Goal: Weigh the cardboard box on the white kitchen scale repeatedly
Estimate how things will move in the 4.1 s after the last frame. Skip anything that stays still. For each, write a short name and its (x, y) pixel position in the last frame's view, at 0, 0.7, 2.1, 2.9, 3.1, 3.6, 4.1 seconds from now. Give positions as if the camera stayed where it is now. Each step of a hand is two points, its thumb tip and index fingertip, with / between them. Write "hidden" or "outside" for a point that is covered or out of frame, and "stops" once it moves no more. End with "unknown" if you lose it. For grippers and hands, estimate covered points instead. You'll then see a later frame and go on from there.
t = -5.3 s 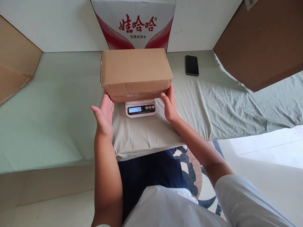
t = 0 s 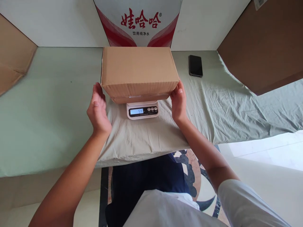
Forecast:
small brown cardboard box: (140, 74) (140, 74) (140, 74) (139, 59) (135, 43) (135, 57) (135, 58)
left hand: (95, 101)/(99, 83) (92, 101)/(100, 83) (88, 100)/(101, 83) (106, 93)/(109, 83) (104, 66)/(104, 62) (100, 65)/(115, 65) (71, 68)/(82, 61)
right hand: (179, 83)/(171, 76) (184, 83)/(175, 74) (184, 87)/(175, 72) (178, 82)/(172, 61) (164, 61)/(167, 45) (159, 64)/(157, 56) (172, 64)/(170, 55)

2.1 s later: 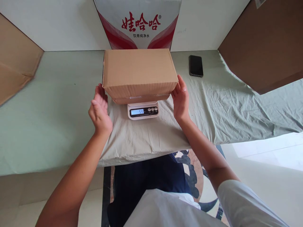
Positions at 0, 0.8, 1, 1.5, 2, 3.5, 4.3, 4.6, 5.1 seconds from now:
small brown cardboard box: (140, 75) (138, 61) (135, 45) (136, 59) (136, 59) (136, 59) (136, 60) (135, 59) (131, 44)
left hand: (90, 101)/(102, 85) (107, 94)/(110, 85) (105, 68)/(106, 65) (102, 67)/(116, 66) (75, 71)/(84, 64) (95, 66)/(103, 64) (111, 71)/(119, 67) (110, 72)/(117, 67) (107, 75)/(113, 61)
right hand: (183, 87)/(175, 72) (176, 83)/(171, 62) (163, 62)/(166, 46) (159, 65)/(157, 57) (171, 64)/(170, 55) unknown

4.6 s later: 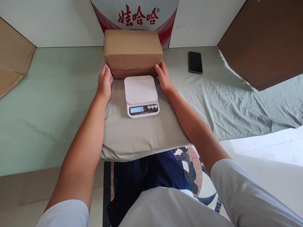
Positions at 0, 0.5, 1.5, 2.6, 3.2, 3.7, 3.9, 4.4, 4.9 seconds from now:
small brown cardboard box: (133, 54) (128, 36) (137, 68) stops
left hand: (106, 66)/(114, 63) (103, 68)/(109, 55) (100, 103)/(109, 85) (99, 101)/(109, 85) (99, 100)/(107, 84) (82, 91)/(90, 79) (66, 86)/(88, 79) (58, 79)/(89, 79) (65, 79)/(92, 79)
right hand: (155, 65)/(152, 50) (155, 65)/(162, 40) (169, 94)/(167, 67) (165, 95)/(166, 72) (166, 94)/(166, 71) (186, 81)/(178, 72) (181, 79)/(175, 73) (181, 78)/(174, 68) (182, 80)/(175, 85)

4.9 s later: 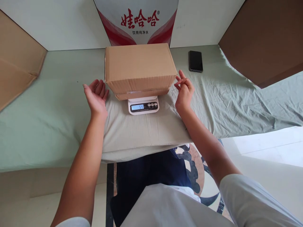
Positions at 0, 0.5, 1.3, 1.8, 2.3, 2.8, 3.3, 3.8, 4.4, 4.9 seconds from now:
small brown cardboard box: (140, 71) (140, 71) (140, 71) (140, 71) (141, 70) (140, 42) (134, 51) (135, 54) stops
left hand: (74, 80)/(97, 80) (73, 80)/(100, 81) (75, 81)/(100, 81) (93, 92)/(105, 79) (109, 95)/(120, 86) (95, 66)/(114, 63) (105, 55)/(114, 60) (78, 58)/(96, 58) (76, 60)/(94, 61) (107, 61)/(116, 62)
right hand: (182, 80)/(176, 84) (178, 78)/(180, 88) (179, 78)/(178, 84) (182, 76)/(171, 71) (174, 87)/(165, 75) (179, 59)/(171, 55) (156, 56)/(155, 54) (173, 51)/(170, 52) (173, 54)/(168, 55) (159, 61)/(155, 59)

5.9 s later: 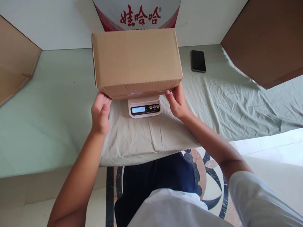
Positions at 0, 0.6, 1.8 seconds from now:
small brown cardboard box: (137, 63) (140, 70) (139, 72)

